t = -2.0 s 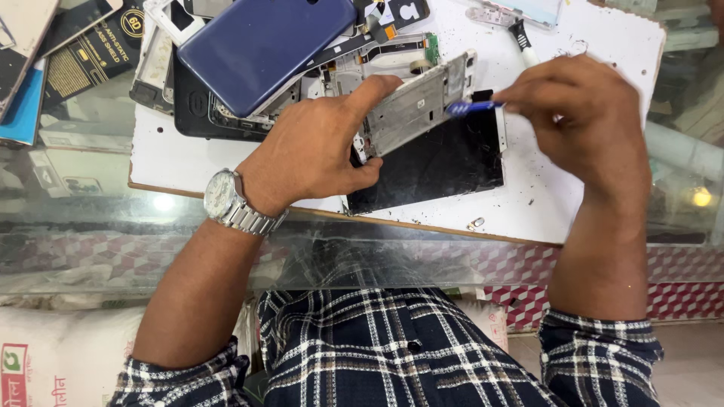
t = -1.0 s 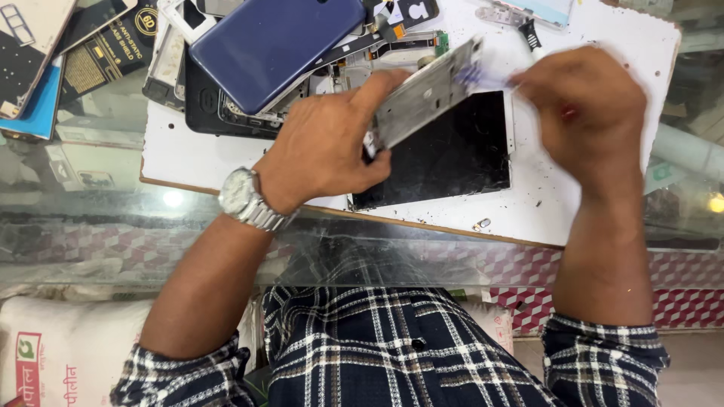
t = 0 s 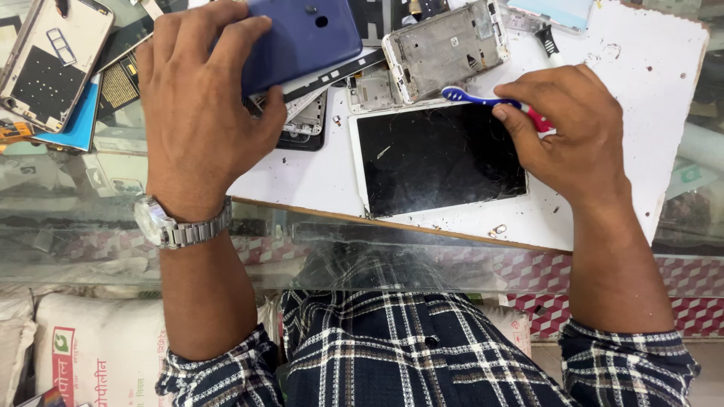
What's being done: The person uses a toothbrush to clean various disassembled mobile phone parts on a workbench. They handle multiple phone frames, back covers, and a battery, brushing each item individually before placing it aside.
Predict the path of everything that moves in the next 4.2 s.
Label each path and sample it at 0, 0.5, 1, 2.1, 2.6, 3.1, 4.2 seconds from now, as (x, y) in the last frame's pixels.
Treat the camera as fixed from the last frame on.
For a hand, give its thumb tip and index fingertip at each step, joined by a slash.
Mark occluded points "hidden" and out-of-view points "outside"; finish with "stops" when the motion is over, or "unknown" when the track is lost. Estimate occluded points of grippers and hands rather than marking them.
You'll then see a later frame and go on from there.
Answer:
blue and red toothbrush: (511, 104) (515, 100) (440, 138) (466, 113) (436, 174) (456, 159) (530, 79)
blue phone back cover: (288, 41) (314, 52) (434, 107) (440, 99) (439, 99) (456, 106) (451, 72)
left hand: (263, 90)/(256, 37) (297, 105)/(280, 24) (393, 93)/(435, 81) (368, 109)/(438, 78) (366, 99)/(436, 84) (393, 113)/(444, 98) (303, 73)/(266, 19)
right hand: (503, 109)/(506, 96) (515, 107)/(515, 99) (481, 131)/(460, 131) (479, 133)/(464, 132) (458, 155)/(437, 161) (476, 162)/(460, 170) (533, 83)/(535, 73)

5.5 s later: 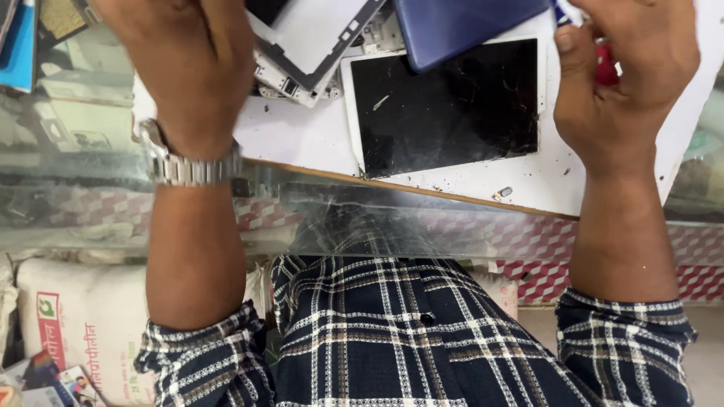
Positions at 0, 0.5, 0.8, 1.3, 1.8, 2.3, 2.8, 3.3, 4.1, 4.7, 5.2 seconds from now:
blue and red toothbrush: (583, 32) (538, 47) (543, 37) (445, 110) (573, 18) (448, 90) (470, 131) (473, 111) (428, 186) (466, 135) (455, 168)
white-edged phone display panel with orange sticker: (267, 11) (447, 52) (456, 50) (471, 42) (453, 139) (416, 166) (435, 155) (440, 168) (425, 171) (441, 184) (437, 204)
thin black backing sheet: hidden hidden hidden hidden hidden (412, 172) (442, 161) (437, 169) (421, 164) (435, 181) (438, 204)
left hand: outside (414, 18)/(395, 47) (414, 32)/(401, 54) (399, 25)/(396, 56) (396, 109)/(396, 109) (389, 101)/(395, 102) (412, 256)/(426, 186) (367, 184)/(394, 138) (366, 204)/(422, 114) (367, 201)/(413, 107) (390, 208)/(429, 128)
right hand: (575, 51)/(575, 28) (520, 54)/(502, 42) (517, 45)/(509, 34) (459, 114)/(442, 117) (583, 11)/outside (480, 93)/(454, 86) (495, 127)/(484, 115) (489, 128)/(463, 116) (477, 169)/(459, 164) (478, 143)/(465, 127) (437, 178)/(439, 160)

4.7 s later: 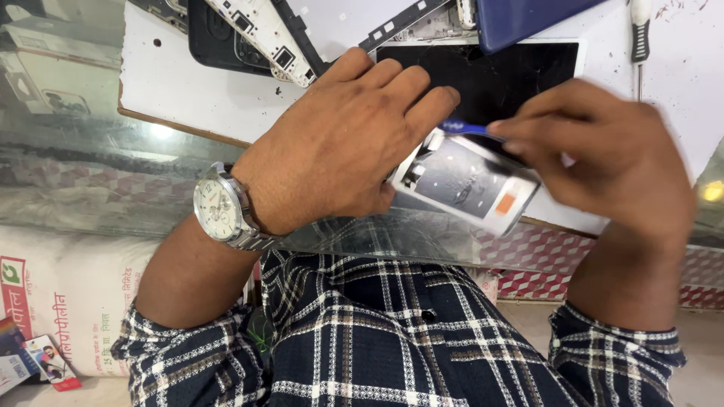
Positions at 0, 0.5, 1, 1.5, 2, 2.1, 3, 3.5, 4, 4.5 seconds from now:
blue and red toothbrush: (491, 131) (473, 165) (673, 188) (660, 141) (602, 123) (602, 121) (567, 130) (582, 111) (585, 92) (516, 152)
white-edged phone display panel with orange sticker: (464, 181) (457, 202) (448, 183) (466, 152) (470, 168) (470, 168) (462, 160) (467, 154) (467, 154) (464, 160)
thin black backing sheet: (458, 177) (455, 202) (554, 226) (551, 179) (521, 127) (504, 123) (465, 159) (465, 154) (461, 154) (459, 160)
left hand: (377, 192)/(441, 96) (401, 202)/(454, 120) (392, 187)/(423, 119) (420, 192)/(423, 94) (471, 124)/(456, 113) (462, 129)/(448, 120) (434, 160)/(440, 137) (429, 167)/(439, 141) (416, 147)/(425, 127) (400, 187)/(470, 82)
right hand: (502, 140)/(492, 122) (452, 174)/(457, 154) (598, 215)/(568, 207) (603, 158)/(602, 139) (526, 136)/(535, 105) (533, 135)/(539, 100) (506, 156)/(506, 119) (501, 139)/(523, 87) (512, 113)/(538, 73) (510, 159)/(497, 125)

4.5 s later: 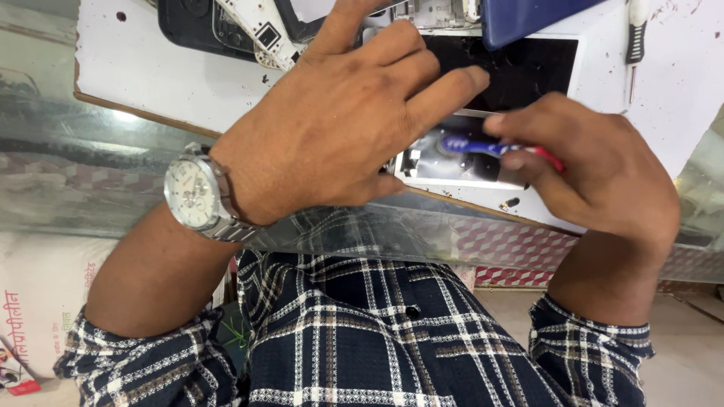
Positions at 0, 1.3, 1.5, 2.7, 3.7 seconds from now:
blue and red toothbrush: (515, 149) (480, 118) (486, 122) (567, 107) (589, 99)
white-edged phone display panel with orange sticker: (464, 156) (461, 145) (460, 147) (469, 118) (475, 132)
thin black backing sheet: (458, 156) (455, 144) (454, 146) (466, 118) (467, 127)
left hand: (394, 183)/(473, 74) (392, 167)/(436, 76) (390, 168)/(432, 84) (394, 105)/(415, 84) (419, 141)/(416, 68)
right hand: (507, 156)/(496, 120) (503, 133)/(487, 121) (496, 148)/(482, 136) (512, 135)/(529, 78) (515, 141)/(549, 63)

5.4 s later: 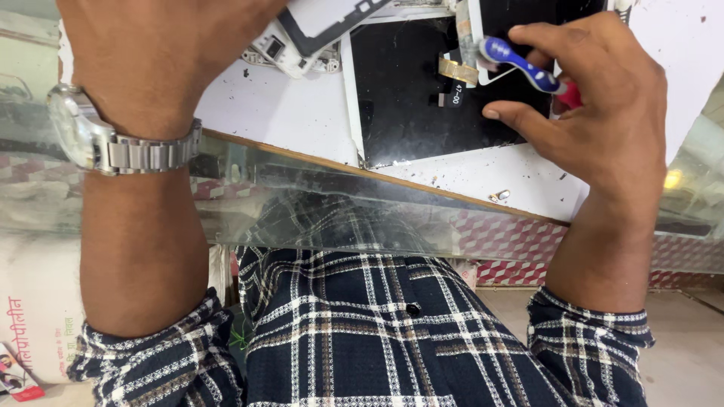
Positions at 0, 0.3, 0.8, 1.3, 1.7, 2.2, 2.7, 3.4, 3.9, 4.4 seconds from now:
blue and red toothbrush: (552, 85) (553, 81) (554, 85) (643, 40) (663, 22) (555, 42) (597, 56) (505, 100) (525, 76) (641, 25)
gray tablet back cover with black inner rim: (328, 14) (326, 23) (314, 13) (378, 26) (417, 29) (411, 23) (404, 18) (543, 67) (522, 97) (509, 57)
right hand: (497, 105)/(532, 41) (510, 64)/(534, 22) (496, 82)/(529, 37) (629, 49)/outside (642, 45)/outside (539, 59)/(539, 26) (559, 77)/(548, 71) (510, 98)/(519, 75) (548, 89)/(540, 80) (628, 45)/(631, 47)

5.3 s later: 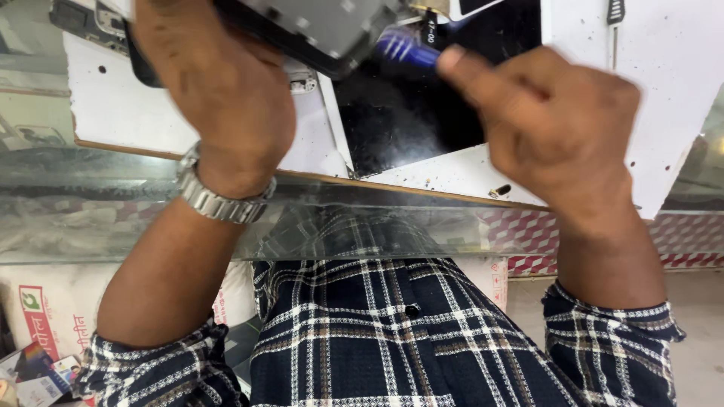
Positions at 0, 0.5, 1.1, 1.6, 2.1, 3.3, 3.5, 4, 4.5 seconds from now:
blue and red toothbrush: (439, 60) (628, 26) (583, 23) (579, 41) (501, 43) outside (507, 55) outside hidden
gray tablet back cover with black inner rim: (322, 20) (417, 20) (435, 12) (435, 12) hidden hidden hidden hidden hidden
white slotted tablet midframe: (230, 55) (230, 55) (235, 54) (256, 47) (346, 49) (428, 58) (437, 65) (426, 58) (417, 63)
left hand: (236, 31)/outside (421, 103)/(419, 1) (220, 28)/(169, 19) outside/(117, 9) outside/(252, 41) (368, 91)/(384, 8) (375, 104)/(398, 18) (368, 106)/(385, 13) (355, 96)/(366, 2)
right hand: (502, 76)/(460, 78) (610, 7)/(606, 8) (568, 22)/outside (572, 52)/outside (551, 41)/(542, 17) (583, 36)/outside (537, 58)/(538, 42) (568, 25)/outside (543, 34)/outside

